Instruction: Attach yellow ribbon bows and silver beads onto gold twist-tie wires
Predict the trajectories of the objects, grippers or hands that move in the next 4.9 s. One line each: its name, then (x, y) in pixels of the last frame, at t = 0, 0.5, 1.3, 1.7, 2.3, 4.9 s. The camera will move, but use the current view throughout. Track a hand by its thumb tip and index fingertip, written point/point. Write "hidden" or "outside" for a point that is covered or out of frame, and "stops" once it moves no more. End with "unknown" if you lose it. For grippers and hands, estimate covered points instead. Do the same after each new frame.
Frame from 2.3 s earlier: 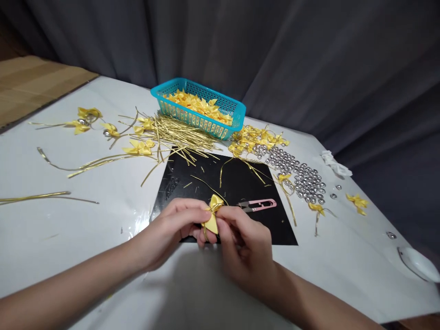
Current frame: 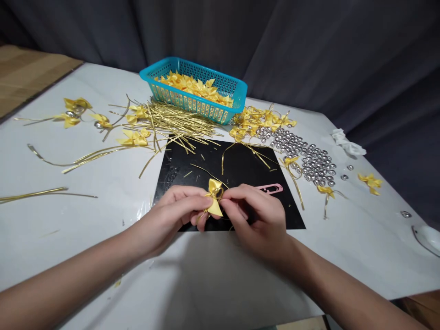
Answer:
yellow ribbon bow with gold wire: (214, 198) (215, 198) (208, 192) (212, 196) (218, 220) (221, 204)
left hand: (212, 201)/(206, 223) (215, 202)/(205, 223) (205, 194)/(200, 213) (209, 197)/(204, 217) (217, 212)/(202, 230) (214, 212)/(202, 227)
right hand: (223, 199)/(220, 207) (224, 205)/(209, 209) (221, 207)/(218, 213) (221, 208)/(217, 216) (220, 201)/(215, 203) unknown

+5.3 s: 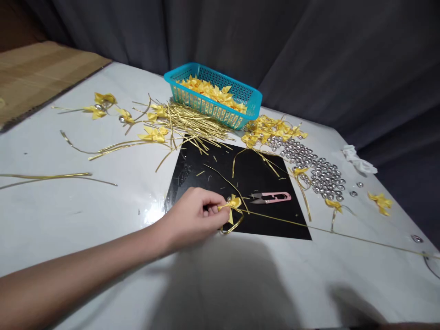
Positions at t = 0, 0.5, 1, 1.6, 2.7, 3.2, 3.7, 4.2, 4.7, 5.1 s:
yellow ribbon bow with gold wire: (234, 205) (232, 204) (235, 207) (234, 208) (236, 203) (222, 186) (230, 195) (238, 209) (237, 209) (232, 194)
left hand: (226, 212)/(214, 224) (225, 211)/(218, 225) (230, 212)/(218, 227) (233, 212)/(222, 225) (232, 205)/(220, 227) (219, 184)/(211, 207) (223, 195)/(213, 216) (226, 211)/(216, 227) (226, 211)/(213, 225) (227, 194)/(216, 215)

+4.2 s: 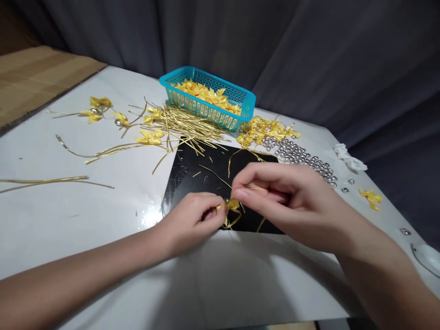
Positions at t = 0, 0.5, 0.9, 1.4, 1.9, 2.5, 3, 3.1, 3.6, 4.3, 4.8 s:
yellow ribbon bow with gold wire: (232, 207) (232, 207) (226, 193) (228, 194) (227, 194) (238, 226) (227, 197) stops
left hand: (221, 210)/(212, 225) (221, 210)/(209, 224) (222, 193)/(211, 214) (223, 193)/(214, 215) (223, 195)/(214, 215) (225, 227)/(211, 240) (221, 197)/(212, 217) (223, 195)/(213, 216) (222, 194)/(212, 215) (222, 196)/(215, 216) (224, 200)/(216, 218)
right hand: (232, 191)/(236, 205) (222, 167)/(223, 174) (268, 190)/(261, 186) (273, 241)/(247, 230) (271, 261)/(236, 247) (231, 181)/(227, 184) (278, 221)/(262, 219) (270, 235)/(255, 236) (247, 243)/(226, 241) (225, 214)/(227, 221) (225, 211)/(230, 210)

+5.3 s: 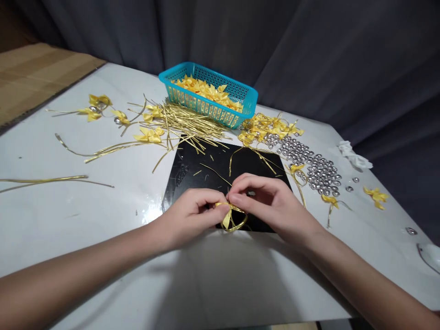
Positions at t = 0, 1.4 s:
right hand: (227, 197)/(227, 203) (217, 189)/(218, 196)

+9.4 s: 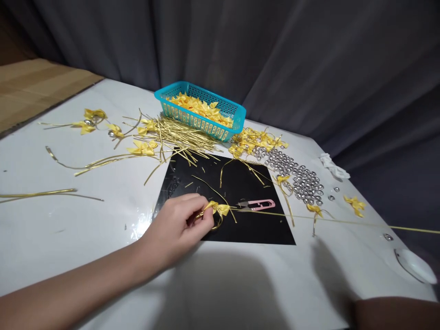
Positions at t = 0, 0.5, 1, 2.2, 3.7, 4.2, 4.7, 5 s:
yellow ribbon bow with gold wire: (219, 210) (216, 209) (215, 206) (230, 182) (228, 180) (232, 182) stops
left hand: (206, 210)/(192, 228) (204, 211)/(190, 226) (207, 205)/(199, 227) (225, 179)/(218, 195) (226, 177)/(222, 191) (228, 181)/(223, 193) (229, 183)/(225, 196) (229, 184)/(225, 196)

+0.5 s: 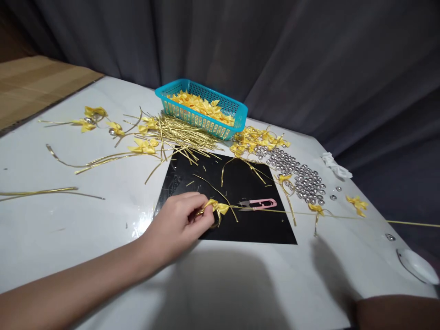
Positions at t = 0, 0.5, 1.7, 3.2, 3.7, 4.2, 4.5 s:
yellow ribbon bow with gold wire: (217, 208) (217, 205) (231, 181) (229, 179) (233, 181) stops
left hand: (205, 210)/(191, 225) (208, 204)/(200, 225) (227, 178)/(219, 194) (228, 176)/(224, 190) (230, 179)/(225, 192) (230, 182)/(226, 195) (230, 183)/(226, 195)

